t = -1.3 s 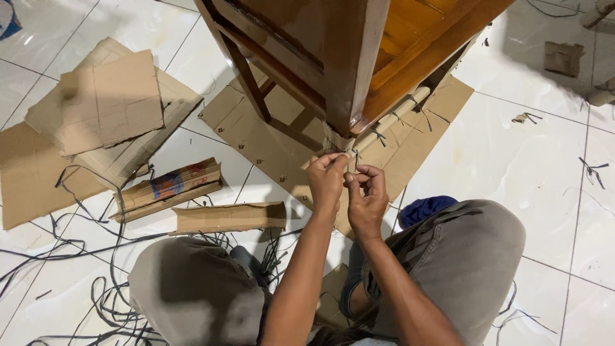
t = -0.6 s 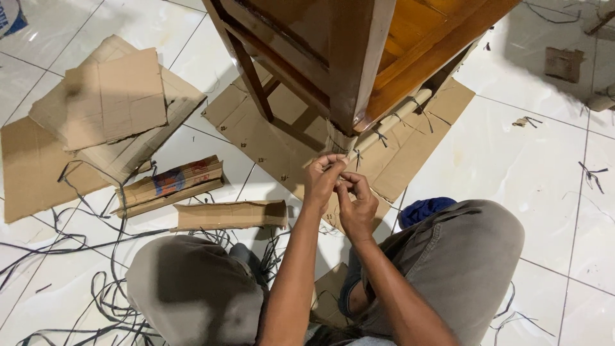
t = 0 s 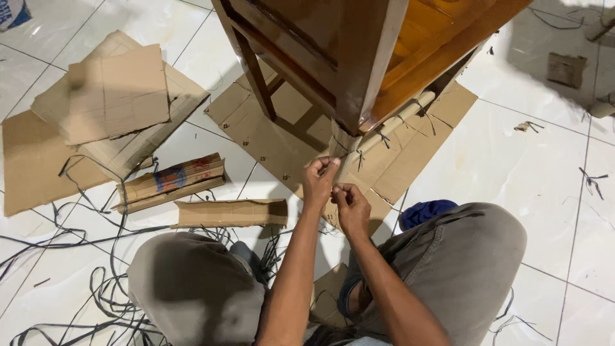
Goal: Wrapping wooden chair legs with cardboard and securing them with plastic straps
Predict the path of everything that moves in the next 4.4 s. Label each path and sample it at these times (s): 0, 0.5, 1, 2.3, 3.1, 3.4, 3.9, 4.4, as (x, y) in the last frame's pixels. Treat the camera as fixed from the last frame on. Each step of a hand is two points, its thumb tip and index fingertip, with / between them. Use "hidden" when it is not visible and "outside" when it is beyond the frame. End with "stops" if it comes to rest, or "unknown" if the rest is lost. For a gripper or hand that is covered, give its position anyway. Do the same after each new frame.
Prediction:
plain folded cardboard strip: (233, 213) (233, 213) (218, 198) (248, 155) stops
short black plastic strap: hidden hidden hidden hidden hidden (230, 200) (267, 181) (278, 180)
left hand: (337, 161)/(336, 161) (318, 176)/(317, 176) (265, 206)/(266, 207) (217, 222)/(215, 220) (241, 208)/(244, 198) (246, 205)/(246, 204) (259, 175)/(258, 173) (266, 158)/(268, 157)
right hand: (336, 191)/(334, 189) (327, 193)/(324, 194) (284, 219)/(282, 215) (289, 199)/(291, 192) (292, 203)/(291, 201) (295, 206)/(293, 204) (290, 195)/(291, 195) (289, 184)/(283, 184)

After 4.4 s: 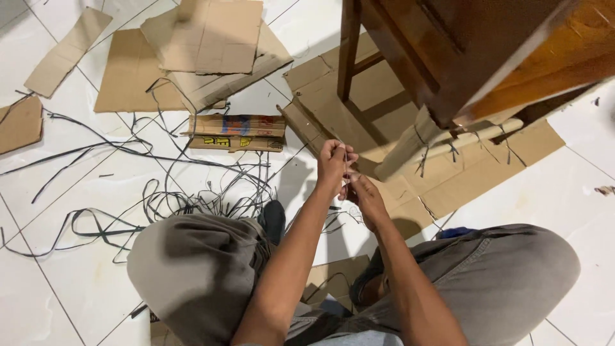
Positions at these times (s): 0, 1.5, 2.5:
short black plastic strap: (345, 169) (423, 182) (424, 182)
left hand: (340, 145)/(342, 145) (404, 144)/(400, 150) (398, 184)/(397, 185)
right hand: (355, 176)/(347, 174) (425, 174)/(422, 174) (427, 190)/(422, 192)

